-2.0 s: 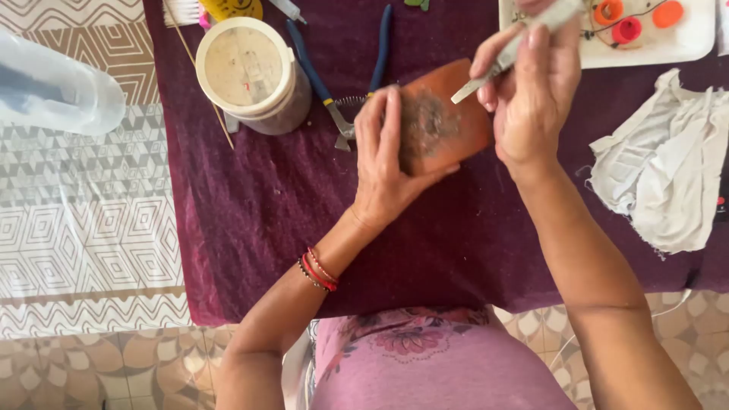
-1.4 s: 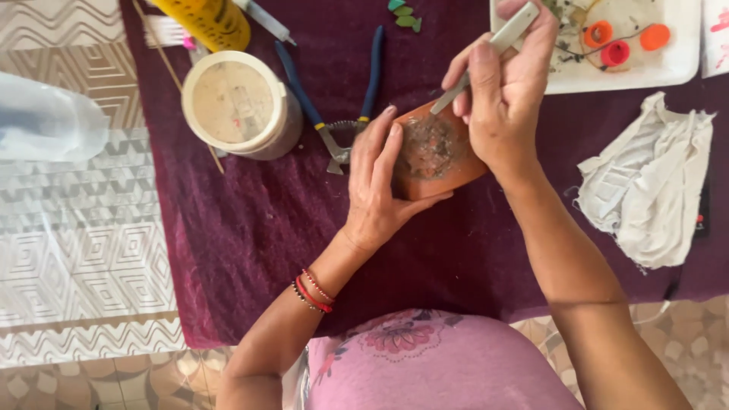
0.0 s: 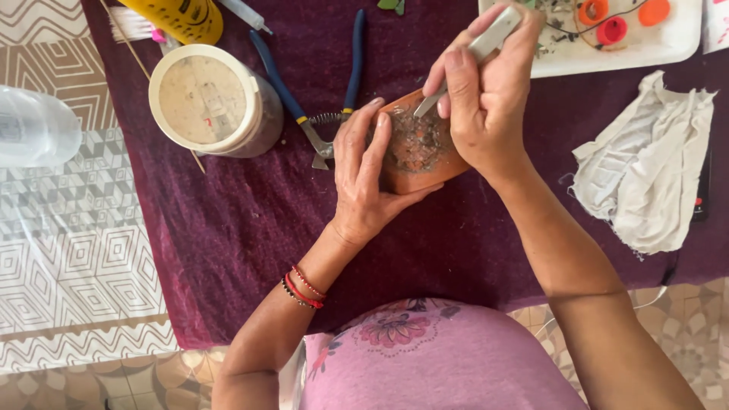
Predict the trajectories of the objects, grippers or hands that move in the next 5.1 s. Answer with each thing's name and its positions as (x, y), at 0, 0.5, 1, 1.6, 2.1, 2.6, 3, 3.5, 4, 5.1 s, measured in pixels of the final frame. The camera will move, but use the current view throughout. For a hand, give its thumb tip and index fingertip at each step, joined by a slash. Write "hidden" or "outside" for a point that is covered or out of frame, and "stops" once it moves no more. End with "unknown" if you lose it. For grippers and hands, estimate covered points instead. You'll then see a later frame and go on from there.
metal tweezers: (467, 61) (468, 62) (481, 60) (494, 46) (500, 46) (490, 49) (486, 49) (477, 53) (486, 52) (492, 48)
right hand: (452, 46)/(473, 39) (453, 43)/(469, 29) (470, 44)/(487, 38) (493, 23)/(501, 18) (500, 23)/(503, 25) (489, 21)/(492, 19) (483, 25)/(488, 25) (469, 30)/(481, 32) (482, 28)/(489, 31) (488, 26)/(498, 21)

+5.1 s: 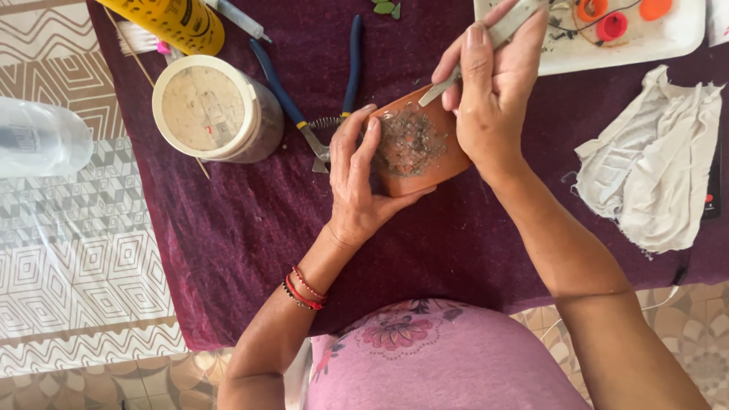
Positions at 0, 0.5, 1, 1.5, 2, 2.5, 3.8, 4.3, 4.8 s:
metal tweezers: (480, 50) (476, 53) (481, 51) (478, 53) (471, 52) (474, 54) (446, 80) (458, 71) (445, 86)
right hand: (475, 28)/(484, 23) (470, 29)/(477, 27) (479, 29)/(487, 22) (476, 31)/outside (471, 26)/(476, 18) (476, 34)/(478, 28) (430, 69)/(437, 66) (444, 55)/(453, 54) (424, 79)/(424, 83)

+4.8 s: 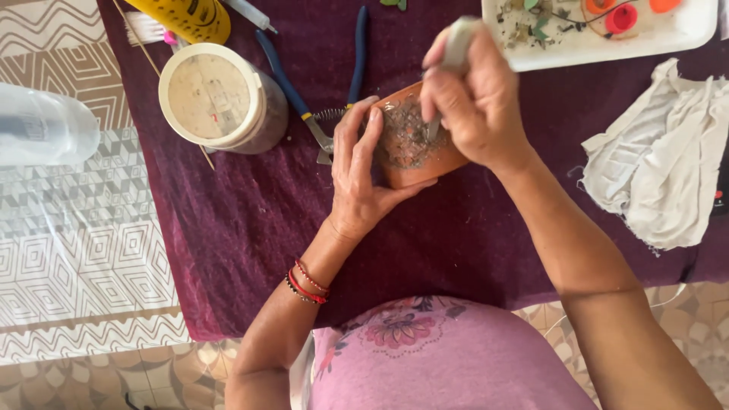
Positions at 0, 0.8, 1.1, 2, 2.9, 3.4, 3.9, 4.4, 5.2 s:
metal tweezers: (450, 74) (458, 68) (450, 74) (466, 67) (468, 65) (480, 70) (485, 67) (478, 67) (479, 67)
left hand: (432, 179)/(376, 113) (435, 176)/(379, 111) (435, 176)/(380, 111) (412, 136)/(411, 136) (404, 153)/(403, 151) (420, 3)/(416, 31) unknown
right hand: (429, 67)/(429, 71) (443, 55)/(453, 51) (429, 68)/(436, 64) (461, 43)/(459, 48) (462, 37)/(461, 42) (485, 37)/(465, 53) (489, 33)/(469, 54) stops

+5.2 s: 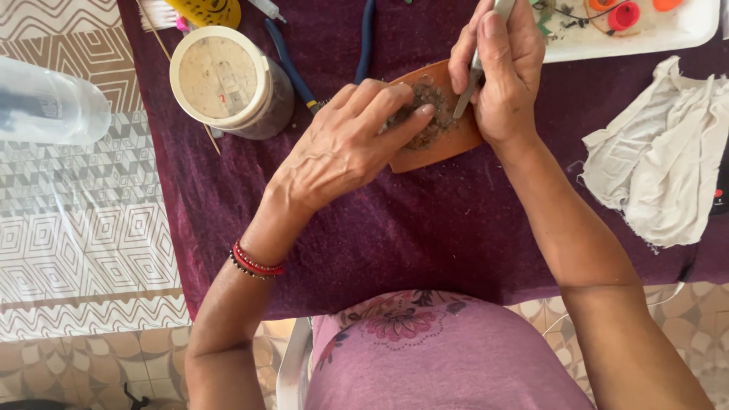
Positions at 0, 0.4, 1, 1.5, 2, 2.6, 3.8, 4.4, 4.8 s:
metal tweezers: (481, 52) (479, 52) (478, 56) (473, 58) (471, 56) (452, 75) (444, 74) (452, 74) (454, 76)
left hand: (403, 121)/(424, 111) (414, 111)/(409, 123) (414, 105)/(405, 118) (396, 112)/(402, 118) (392, 114)/(398, 120) (392, 117)/(394, 121) (392, 118)/(391, 122) (397, 128)/(399, 117) (409, 114)/(401, 118)
right hand: (488, 13)/(472, 38) (484, 15)/(468, 41) (478, 23)/(463, 42) (474, 25)/(459, 45) (477, 20)/(460, 38) (443, 61)/(450, 56) (430, 58)/(437, 61) (456, 35)/(462, 13) (455, 35)/(458, 19)

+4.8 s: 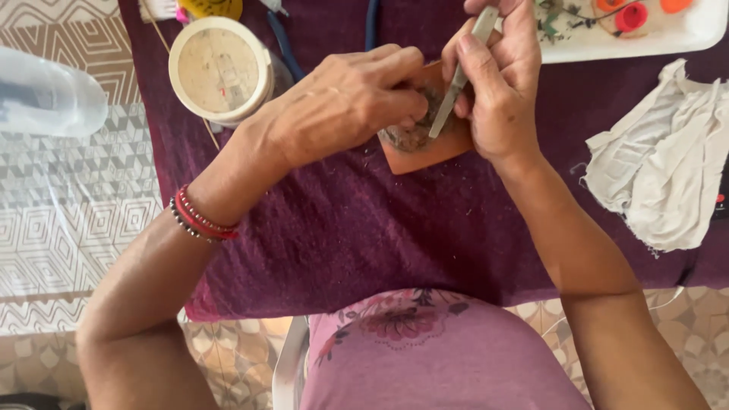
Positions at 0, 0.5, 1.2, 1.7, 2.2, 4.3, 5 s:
terracotta pot with mossy patch: (421, 118) (427, 118) (434, 114) (432, 116) (428, 114) (441, 119) (441, 119)
metal tweezers: (462, 71) (465, 71) (477, 63) (472, 66) (470, 64) (482, 74) (476, 83)
left hand: (415, 109)/(407, 112) (410, 110)/(399, 113) (425, 127)/(421, 132) (427, 113)/(423, 126) (402, 126)/(406, 140) unknown
right hand: (465, 28)/(469, 11) (467, 29)/(469, 12) (478, 21)/(481, 8) (476, 23)/(476, 8) (472, 21)/(475, 9) (482, 36)/(491, 12) (476, 35)/outside

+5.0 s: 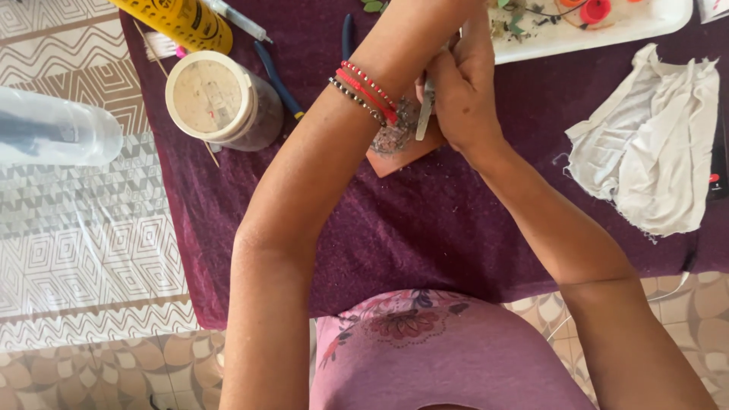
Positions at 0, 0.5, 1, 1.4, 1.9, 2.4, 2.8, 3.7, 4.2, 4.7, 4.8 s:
metal tweezers: (432, 88) (432, 72) (420, 48) (474, 68) (463, 28) (445, 19) (434, 22) (421, 31) (417, 37) (407, 42) (411, 42)
right hand: (427, 45)/outside (428, 33)/(430, 14) (427, 24)/(438, 20) (454, 64)/(519, 8) (464, 11)/outside outside outside (420, 0)/outside (414, 8)/outside (402, 18)/outside (406, 19)/outside

